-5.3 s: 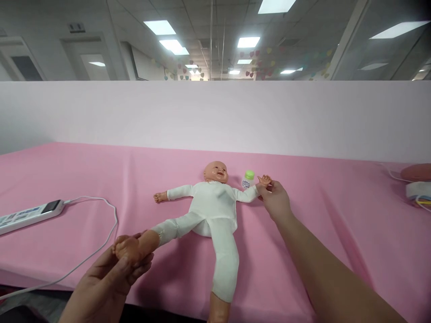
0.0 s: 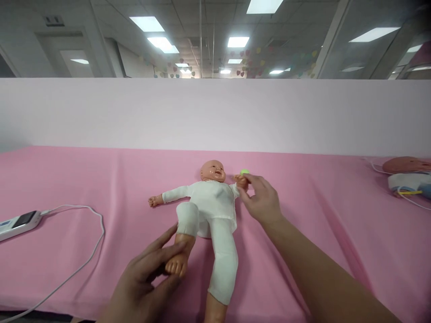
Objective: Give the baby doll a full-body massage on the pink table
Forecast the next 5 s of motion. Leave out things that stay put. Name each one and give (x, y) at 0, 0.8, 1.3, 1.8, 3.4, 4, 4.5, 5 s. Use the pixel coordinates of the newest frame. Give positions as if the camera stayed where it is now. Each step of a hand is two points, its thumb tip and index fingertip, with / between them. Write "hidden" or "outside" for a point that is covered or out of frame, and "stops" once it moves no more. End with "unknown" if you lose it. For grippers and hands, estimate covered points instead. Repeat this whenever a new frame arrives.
left hand: (183, 272)/(183, 242) (190, 246)/(187, 221) unknown
right hand: (241, 187)/(242, 177) (241, 186)/(244, 177) (260, 191)/(266, 188) (244, 185)/(252, 171) (246, 184)/(252, 174) (222, 203)/(220, 195) (257, 187)/(263, 186) (258, 183)/(270, 175)

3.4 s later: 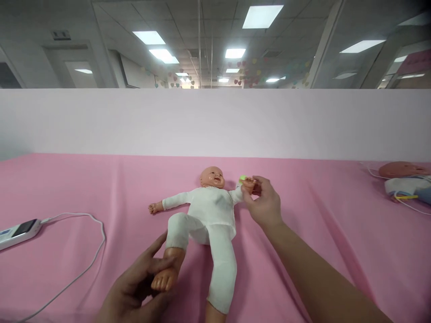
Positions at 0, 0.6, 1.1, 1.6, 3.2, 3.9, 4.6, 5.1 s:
left hand: (175, 279)/(176, 253) (190, 245)/(189, 227) unknown
right hand: (245, 190)/(251, 180) (223, 209)/(220, 201) (257, 193)/(263, 191) (258, 189)/(269, 181) (268, 195)/(277, 186) (277, 272)/(278, 278) outside/(226, 307) outside/(245, 289)

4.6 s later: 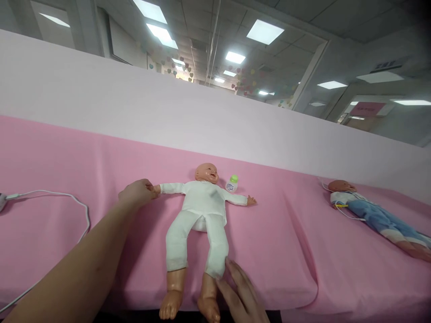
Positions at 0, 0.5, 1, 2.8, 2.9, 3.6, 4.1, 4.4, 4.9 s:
left hand: (160, 195)/(152, 193) (168, 182)/(162, 185) (183, 182)/(182, 180) unknown
right hand: (219, 310)/(220, 278) (236, 293)/(237, 262) unknown

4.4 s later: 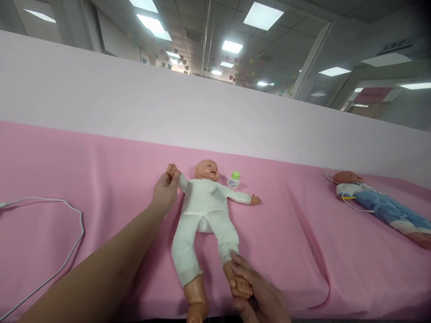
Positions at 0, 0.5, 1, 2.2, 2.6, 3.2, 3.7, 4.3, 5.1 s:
left hand: (179, 173)/(181, 174) (201, 198)/(206, 188) (173, 173)/(175, 175) (198, 190)/(201, 185) (174, 175)/(175, 178) unknown
right hand: (232, 303)/(232, 266) (226, 218)/(222, 207) (236, 263)/(231, 238) (216, 214)/(214, 206) (233, 274)/(231, 243) (234, 308)/(228, 274) (220, 222)/(217, 211) (231, 259)/(228, 235) (232, 268)/(229, 241)

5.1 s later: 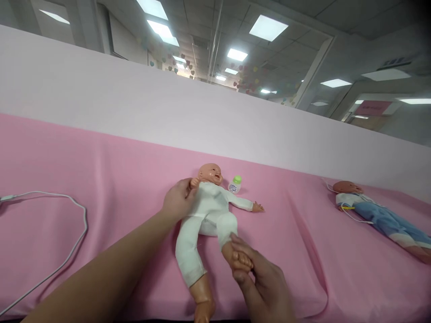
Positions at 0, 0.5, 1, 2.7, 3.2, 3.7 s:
left hand: (196, 187)/(196, 184) (201, 195)/(203, 187) (168, 176)/(168, 180) (175, 177)/(175, 183) (163, 180)/(162, 178) (181, 182)/(183, 182)
right hand: (234, 270)/(231, 243) (221, 209)/(219, 201) (235, 278)/(232, 248) (234, 317)/(232, 285) unknown

